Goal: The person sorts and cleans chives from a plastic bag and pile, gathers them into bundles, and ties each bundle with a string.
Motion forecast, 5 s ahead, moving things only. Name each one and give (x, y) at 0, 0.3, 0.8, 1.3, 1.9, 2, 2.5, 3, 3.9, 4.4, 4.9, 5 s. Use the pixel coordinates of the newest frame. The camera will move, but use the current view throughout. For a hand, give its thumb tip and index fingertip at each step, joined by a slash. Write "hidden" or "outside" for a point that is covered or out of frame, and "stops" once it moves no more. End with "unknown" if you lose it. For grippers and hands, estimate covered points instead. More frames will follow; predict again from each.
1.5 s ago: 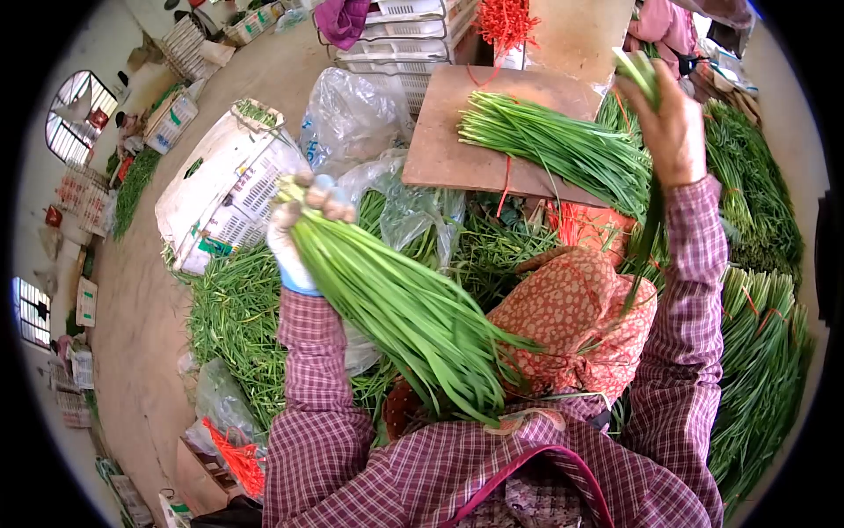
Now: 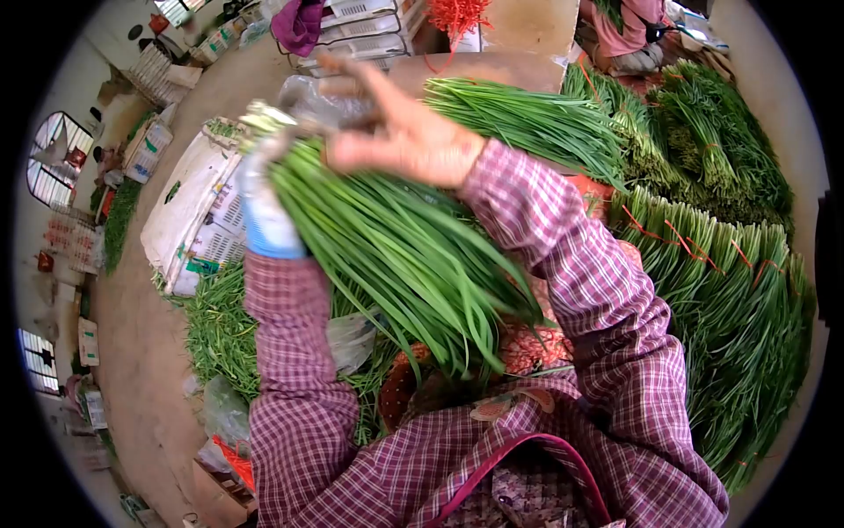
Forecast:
bunch of green chives: (376, 238) (271, 179) (284, 176) (444, 243) (504, 256) (495, 259) (477, 258) (483, 255) (502, 75) (499, 93) (513, 106) (514, 103)
left hand: (274, 141)/(303, 123) (140, 134)/(148, 120) (209, 85)/(214, 77) (594, 282)/(597, 273) (602, 361)/(599, 352) (603, 367)/(607, 357) (606, 374)/(617, 360) (574, 267)/(574, 239) (452, 53)/(461, 48) (476, 80)/(459, 29) (465, 138)/(483, 76) (466, 136)/(482, 76)
right hand: (330, 176)/(337, 60) (456, 229)/(446, 197) (407, 203)/(408, 164) (587, 153)/(585, 131) (563, 225)/(558, 219) (521, 242)/(517, 235) (494, 240)/(496, 233) (612, 122)/(595, 69) (513, 100)/(499, 54) (492, 115)/(482, 75) (512, 124)/(510, 72) (513, 115)/(511, 80)

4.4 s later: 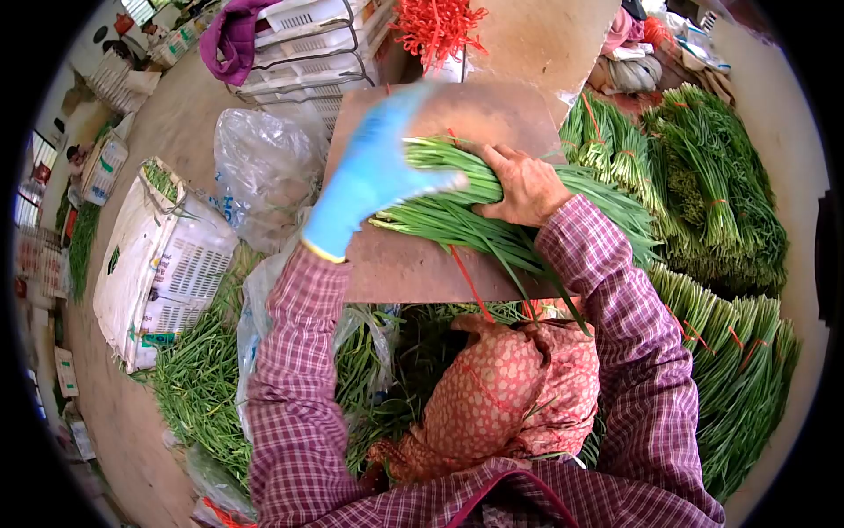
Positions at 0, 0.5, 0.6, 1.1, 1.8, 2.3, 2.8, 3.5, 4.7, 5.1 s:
bunch of green chives: (494, 191) (510, 201) (514, 203) (524, 198) (519, 198) (533, 201) (516, 201) (529, 197) (528, 201) (534, 202)
red tying string: (467, 277) (467, 277) (467, 277) (467, 277) (467, 277) (467, 277) (467, 277) (488, 241) (473, 201) (487, 203)
left hand: (462, 184)/(437, 80) (438, 238)/(469, 148) (439, 236)/(468, 148) (443, 237)/(463, 143) (461, 203)/(458, 143) (457, 204)/(459, 140) (459, 207)/(460, 142) (447, 239)/(462, 153) (465, 142)/(431, 131) (468, 133)/(462, 135)
right hand: (478, 212)/(466, 145) (506, 231)/(513, 151) (513, 232)/(517, 179) (503, 224)/(495, 212) (470, 233)/(478, 226) (395, 392)/(421, 376) (478, 282)/(472, 272) (484, 232)/(490, 229) (475, 193)/(480, 176) (481, 198)/(483, 185)

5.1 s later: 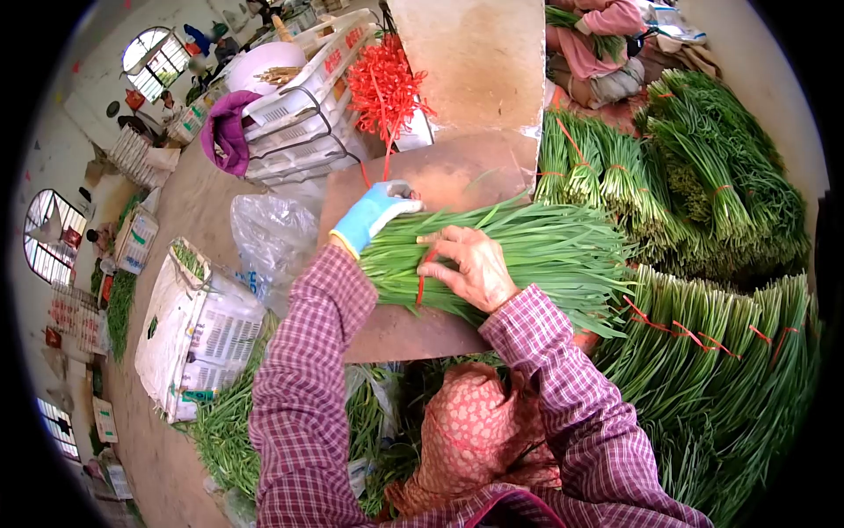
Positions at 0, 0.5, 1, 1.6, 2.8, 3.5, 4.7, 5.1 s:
bunch of green chives: (491, 257) (505, 323) (507, 321) (505, 322) (476, 324) (466, 332) (479, 301) (320, 423)
red tying string: (422, 275) (439, 343) (440, 348) (443, 352) (431, 349) (408, 314) (440, 289) (317, 401)
left hand: (422, 203)/(420, 204) (424, 309)/(414, 304) (423, 319)/(417, 316) (425, 333)/(422, 323) (450, 376)/(400, 308) (416, 323)/(403, 303) (329, 395)/(319, 382) (327, 426)/(407, 398)
right hand: (424, 269)/(429, 254) (431, 345)/(443, 331) (428, 341)/(451, 325) (429, 337)/(458, 315) (411, 321)/(424, 316) (399, 302)/(404, 306) (441, 277)/(438, 282) (326, 390)/(317, 392)

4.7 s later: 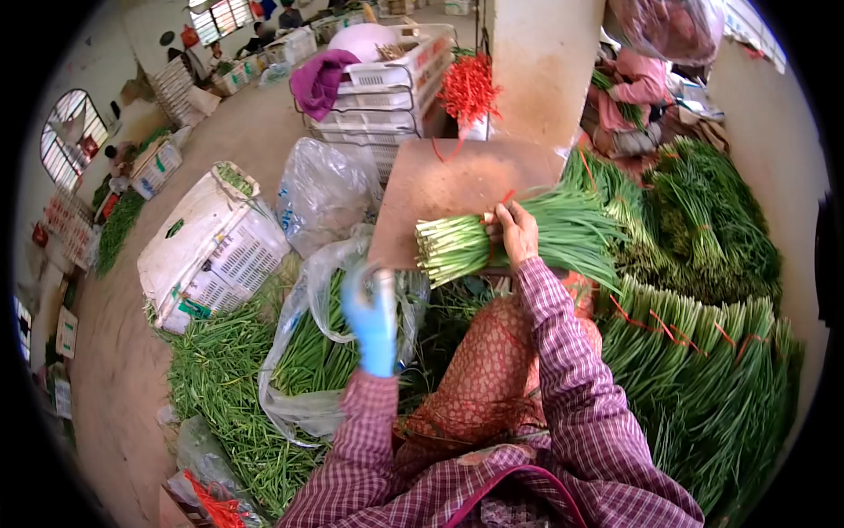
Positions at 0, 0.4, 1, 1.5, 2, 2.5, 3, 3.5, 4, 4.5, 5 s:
bunch of green chives: (521, 235) (424, 257) (469, 113) (464, 141) (534, 212) (551, 223) (545, 215) (556, 214) (544, 221) (541, 185) (356, 227)
red tying string: (498, 218) (482, 189) (480, 190) (514, 202) (511, 212) (500, 217) (498, 207) (502, 211) (507, 223) (500, 215) (367, 259)
left hand: (399, 274)/(388, 266) (413, 276)/(479, 268) (431, 138)/(433, 111) (490, 216)/(487, 201) (505, 258)/(489, 181) (488, 263)/(490, 192) (493, 248)/(482, 203) (501, 247)/(488, 214) (499, 243)/(489, 210) (496, 243)/(472, 189) (299, 262)/(371, 213)
right hand: (500, 210)/(495, 217) (482, 190)/(466, 199) (530, 129)/(516, 136) (518, 199)/(507, 203) (519, 216)/(509, 216) (500, 184)/(492, 188) (499, 171)/(493, 172) (493, 176)/(488, 181) (527, 244)/(516, 243) (526, 203)/(518, 206) (443, 235)/(430, 228)

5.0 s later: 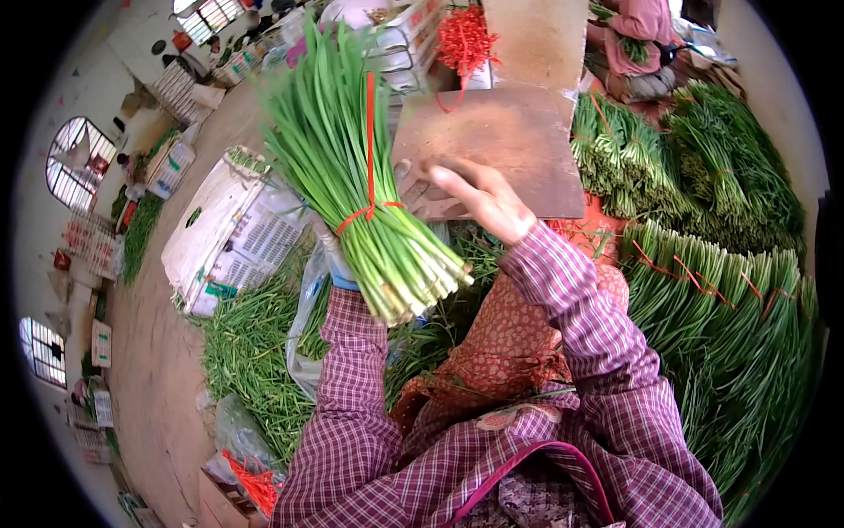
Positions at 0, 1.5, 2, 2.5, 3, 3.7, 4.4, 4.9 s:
bunch of green chives: (353, 178) (282, 198) (296, 197) (305, 190) (294, 193) (294, 205) stops
red tying string: (368, 209) (298, 216) (315, 217) (334, 210) (305, 197) (273, 180) (280, 182) (269, 180)
left hand: (301, 219)/(368, 163) (257, 235)/(284, 199) (262, 242)/(296, 196) (277, 234)/(308, 194) (257, 227)/(289, 186) (247, 218)/(273, 181) (258, 222)/(287, 183) (247, 221)/(272, 181)
right hand: (436, 173)/(428, 171) (446, 263)/(451, 257) (406, 228)/(393, 208) (394, 234)/(384, 212) (426, 238)/(431, 226) (438, 241)/(445, 249) (387, 208)/(398, 210) (465, 182)/(476, 186)

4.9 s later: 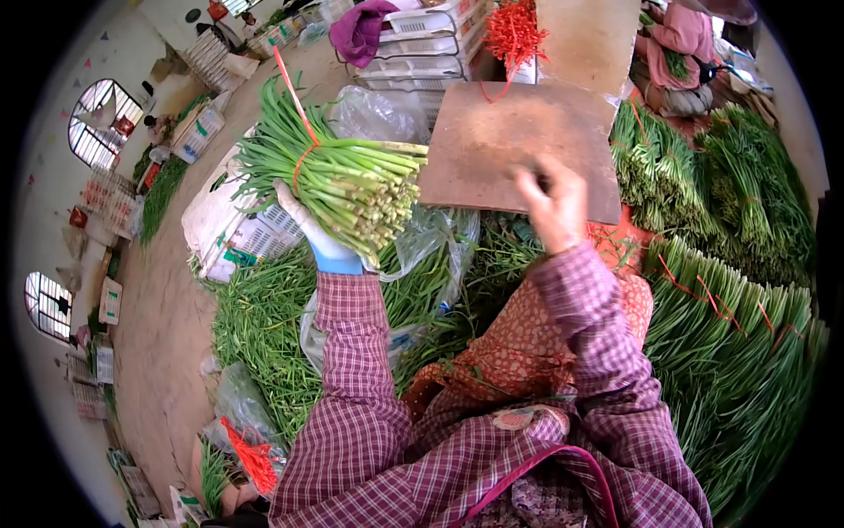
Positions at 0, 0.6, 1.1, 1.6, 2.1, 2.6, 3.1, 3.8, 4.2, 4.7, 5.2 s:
bunch of green chives: (330, 172) (311, 161) (331, 135) (659, 149) (748, 447) (674, 452) (674, 452) (674, 452) hidden hidden hidden
red tying string: (313, 145) (349, 152) (405, 156) (763, 271) hidden outside outside hidden hidden hidden hidden
red tying string: hidden hidden hidden hidden hidden hidden hidden (599, 235) (620, 171) (538, 174) (519, 173)
left hand: (281, 187)/(311, 148) (306, 177)/(328, 160) (351, 162)/(387, 162) (671, 315)/(681, 254) (774, 328)/(784, 334) (559, 169)/(577, 152) (549, 261)/(541, 229) (529, 274)/(521, 246) (509, 279)/(503, 247) (354, 337)/(346, 329) (381, 330)/(366, 319)
right hand: (515, 171)/(524, 178) (503, 279)/(489, 269) (508, 267)/(521, 247) (687, 339)/(773, 273) unknown

